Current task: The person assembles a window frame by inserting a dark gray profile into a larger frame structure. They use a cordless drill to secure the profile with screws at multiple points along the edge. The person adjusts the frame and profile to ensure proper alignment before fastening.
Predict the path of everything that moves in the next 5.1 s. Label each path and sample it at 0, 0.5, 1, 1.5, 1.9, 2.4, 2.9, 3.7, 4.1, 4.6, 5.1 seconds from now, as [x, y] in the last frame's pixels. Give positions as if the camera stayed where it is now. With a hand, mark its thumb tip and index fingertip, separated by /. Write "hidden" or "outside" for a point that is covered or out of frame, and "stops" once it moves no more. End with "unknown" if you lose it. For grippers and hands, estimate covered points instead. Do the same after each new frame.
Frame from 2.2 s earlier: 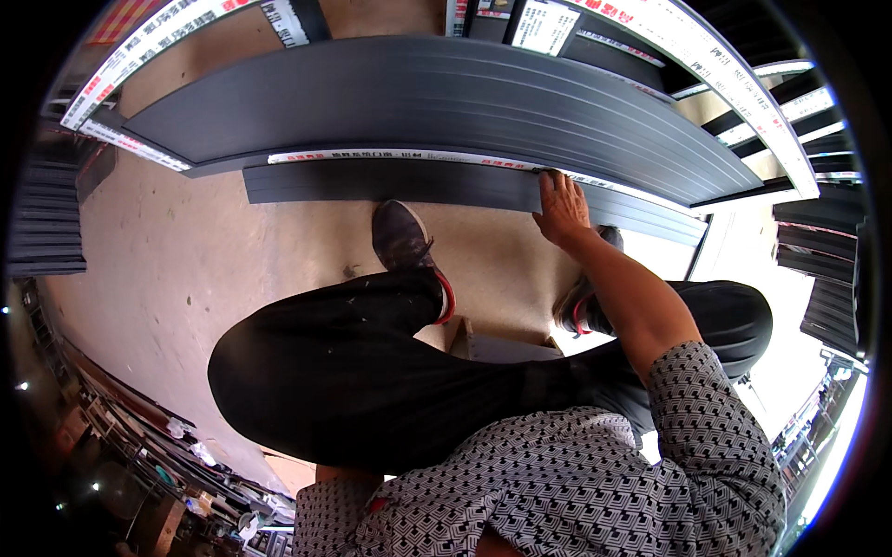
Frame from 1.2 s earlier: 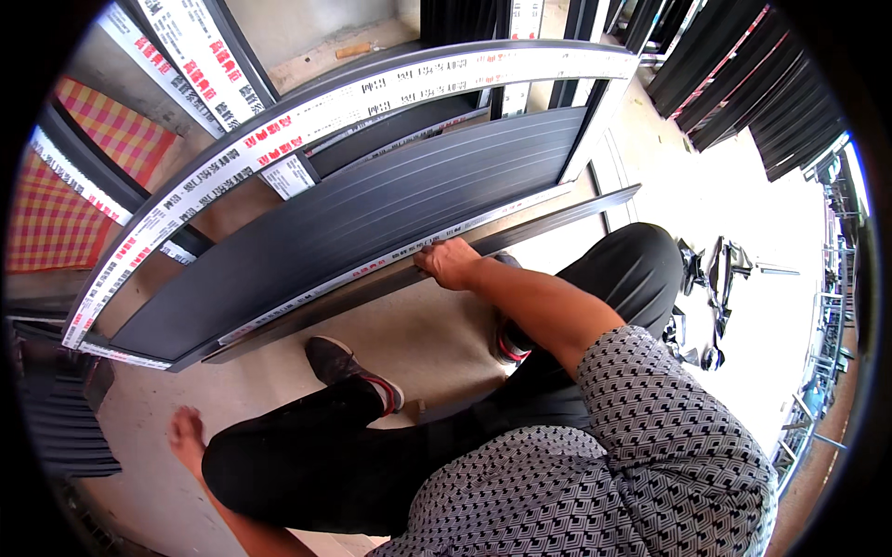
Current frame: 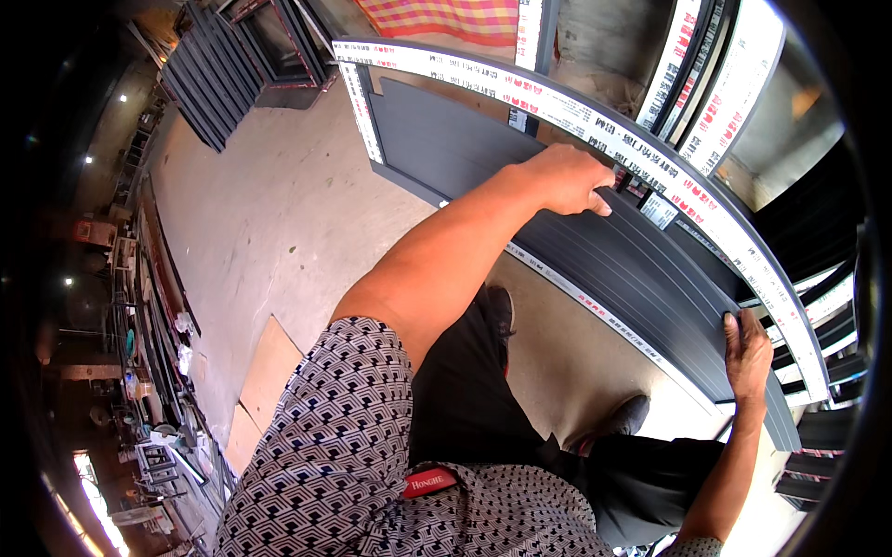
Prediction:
long dark gray slat: [634, 234] [620, 207] [625, 206] [639, 211] [655, 217] [685, 246] [720, 274] [724, 286] [732, 289] [717, 276] [716, 277]
taped aluminum frame with gray slatted panel: [585, 244] [585, 244] [585, 244] [585, 244] [585, 244] [610, 245] [633, 270] [640, 273] [646, 271] [637, 266] [645, 270]
left hand: [605, 212]/[591, 190] [591, 189]/[583, 162] [603, 191]/[599, 163] [628, 207]/[618, 188] [614, 194]/[588, 194] [638, 186]/[642, 141] [671, 149]/[633, 164] [661, 136]/[625, 151] [648, 130]/[619, 142] [658, 137]/[627, 156] [663, 142]/[631, 156]
right hand: [730, 314]/[739, 324] [715, 286]/[723, 297] [709, 271]/[718, 282] [708, 257]/[718, 264] [703, 255]/[715, 261] [695, 251]/[705, 259] [684, 251]/[694, 257] [686, 246]/[697, 246] [685, 245]/[715, 248] [692, 250]/[716, 296] [721, 264]/[696, 299]

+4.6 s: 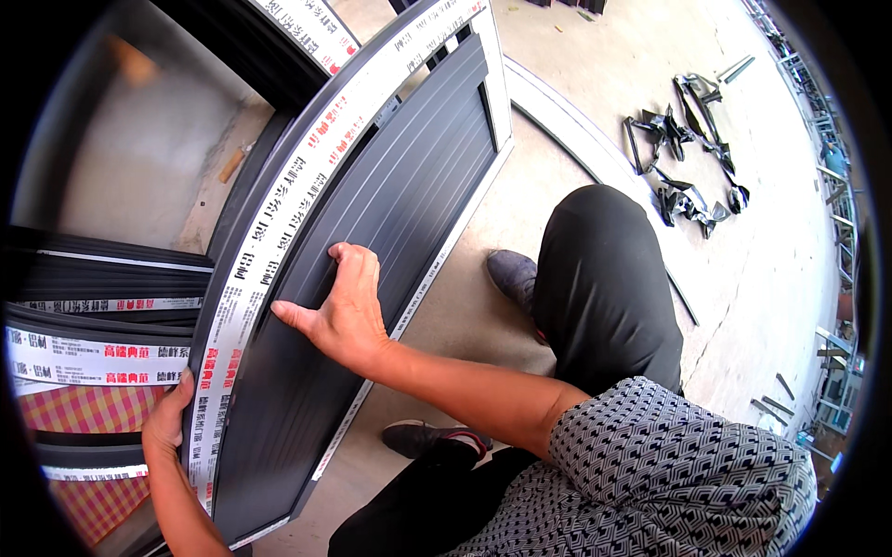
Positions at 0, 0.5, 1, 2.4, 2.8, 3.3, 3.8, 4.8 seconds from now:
long dark gray slat: [309, 253] [312, 253] [280, 315] [275, 351] [264, 349] [290, 305] [299, 277] [309, 252]
taped aluminum frame with gray slatted panel: [341, 285] [344, 274] [333, 309] [324, 343] [313, 331] [345, 291] [334, 290] [329, 288]
left hand: [183, 368]/[217, 373] [185, 366]/[216, 369] [202, 354]/[212, 339] [243, 406]/[191, 401] [239, 405]/[185, 389] [174, 379]/[208, 381] stops
right hand: [284, 308]/[336, 248] [289, 267]/[350, 260] [304, 251]/[340, 253] [302, 242]/[331, 215] [306, 255]/[318, 231] [276, 291]/[333, 280] [269, 304]/[331, 290] [280, 304]/[331, 318]

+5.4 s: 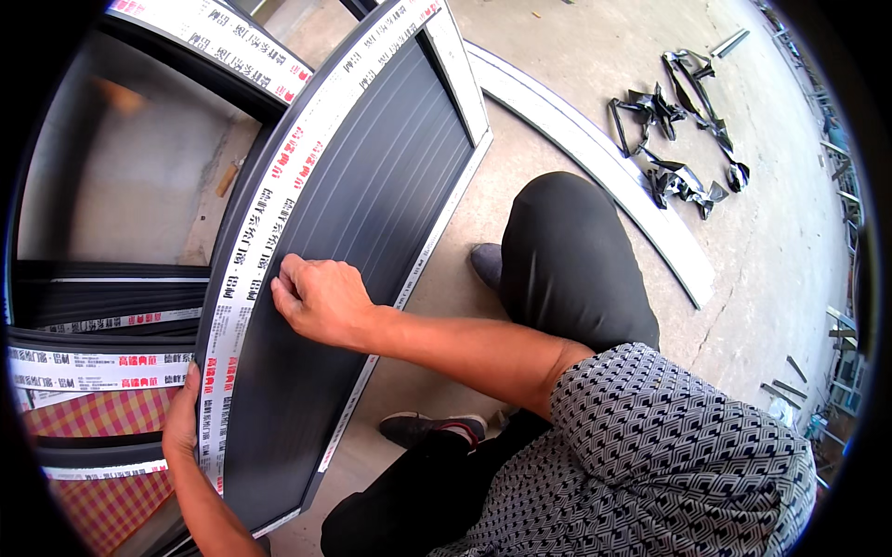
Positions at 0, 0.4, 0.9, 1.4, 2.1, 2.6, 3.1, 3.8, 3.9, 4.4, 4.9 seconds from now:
long dark gray slat: [290, 245] [336, 290] stops
taped aluminum frame with gray slatted panel: [332, 278] [333, 286] [319, 298] [330, 311] [334, 306] [332, 316] [356, 289] [281, 412] [286, 420] [287, 426] [281, 428]
left hand: [189, 361]/[219, 368] [189, 359]/[213, 363] [199, 363]/[222, 389] [209, 385]/[230, 409] [213, 395]/[235, 416] [214, 398]/[233, 423] [215, 400]/[228, 430] [231, 366]/[246, 379] [236, 364]/[245, 372] [99, 445]/[120, 422] [166, 488]/[172, 474]
right hand: [279, 285]/[300, 291] [209, 312]/[223, 304] [111, 208]/[139, 168] [186, 220]/[198, 163] [208, 246]/[245, 208] [166, 302]/[196, 253] [270, 80]/[294, 55] [228, 238]/[242, 210] [224, 297]/[237, 267] [215, 280]/[249, 247] [214, 271]/[250, 243]

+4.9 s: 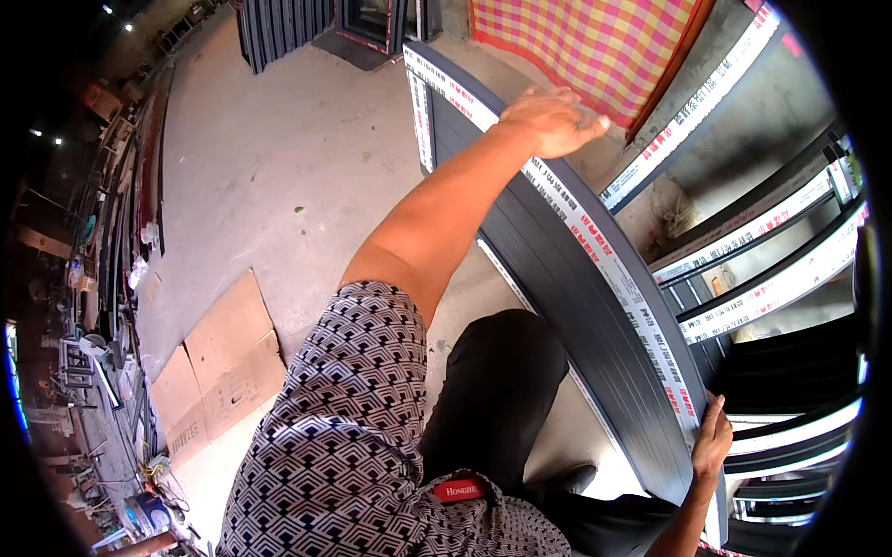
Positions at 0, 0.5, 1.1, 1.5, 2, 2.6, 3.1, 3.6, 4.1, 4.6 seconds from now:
taped aluminum frame with gray slatted panel: [551, 272] [574, 291] [587, 309] [573, 289] [586, 287] [558, 263] [567, 260] [566, 251] [573, 256] [568, 259]
left hand: [606, 123]/[583, 116] [656, 203]/[599, 204] [653, 345]/[648, 291] [652, 344]/[659, 306] [709, 280]/[712, 249] [578, 258]/[536, 209] [594, 273]/[560, 214] [595, 278]/[563, 217] [602, 286]/[583, 226] [599, 289]/[582, 232]
right hand: [722, 398]/[707, 397] [728, 394]/[714, 397] [725, 378]/[698, 407] [725, 375]/[696, 398] [699, 302]/[679, 319] [662, 201]/[645, 214] [667, 206]/[649, 211] stops

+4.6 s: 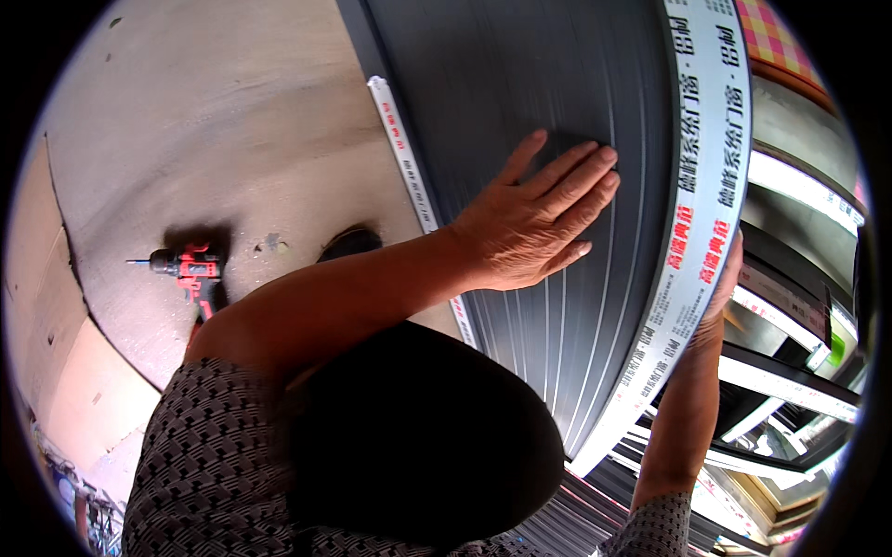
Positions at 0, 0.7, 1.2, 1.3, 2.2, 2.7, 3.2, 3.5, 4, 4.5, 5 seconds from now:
taped aluminum frame with gray slatted panel: [537, 174] [541, 197] [601, 312] [587, 346] [557, 418] [556, 408] [552, 404] [556, 428] [545, 410] [555, 428] [553, 425]
left hand: [579, 250]/[617, 179] [578, 238]/[618, 185] [692, 232]/[721, 207] [687, 241]/[708, 200] [601, 419]/[604, 394] [593, 423]/[601, 400] stops
right hand: [731, 230]/[690, 201] [726, 225]/[680, 200] [702, 219]/[654, 212] [685, 270]/[645, 265] [544, 457]/[538, 439] [559, 436]/[556, 419] [566, 440]/[565, 423] [563, 431]/[560, 413] [562, 457]/[562, 441] [565, 431]/[562, 413] [560, 427]/[555, 409]

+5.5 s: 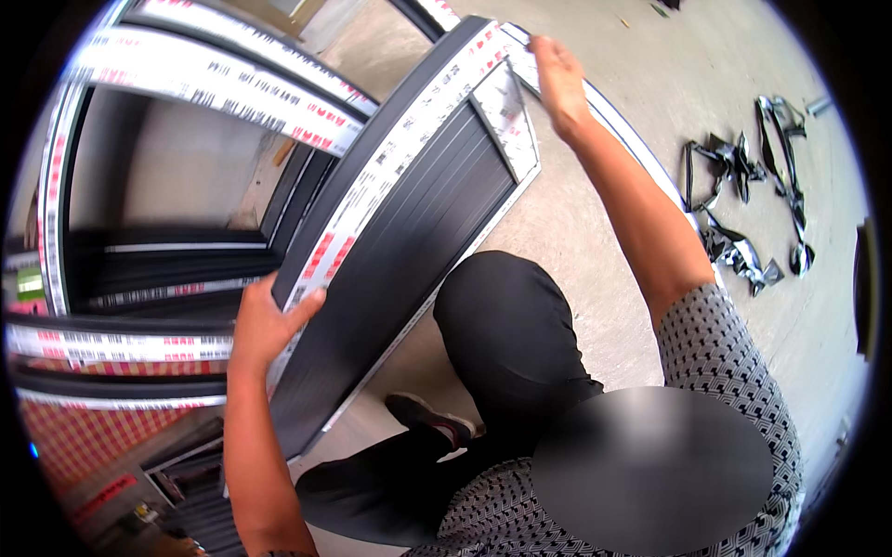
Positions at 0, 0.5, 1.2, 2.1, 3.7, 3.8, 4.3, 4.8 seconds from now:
long dark gray slat: [374, 240] [374, 240] [309, 352] [284, 350] [193, 416] [178, 421] [263, 354] [270, 391]
taped aluminum frame with gray slatted panel: [393, 265] [306, 386] [299, 423] [298, 430] [265, 489] [255, 490] [288, 442] [265, 491]
left hand: [322, 295]/[307, 283] [322, 275]/[301, 269] [231, 426]/[240, 421] [352, 413]/[361, 402] [263, 510]/[255, 494] [242, 519]/[232, 506] unknown
right hand: [535, 39]/[526, 42] [336, 273]/[291, 245] [350, 279]/[324, 258] [278, 412]/[255, 393] [214, 481]/[195, 457] [196, 478]/[186, 460] [246, 467]/[251, 457] [291, 457]/[280, 423]

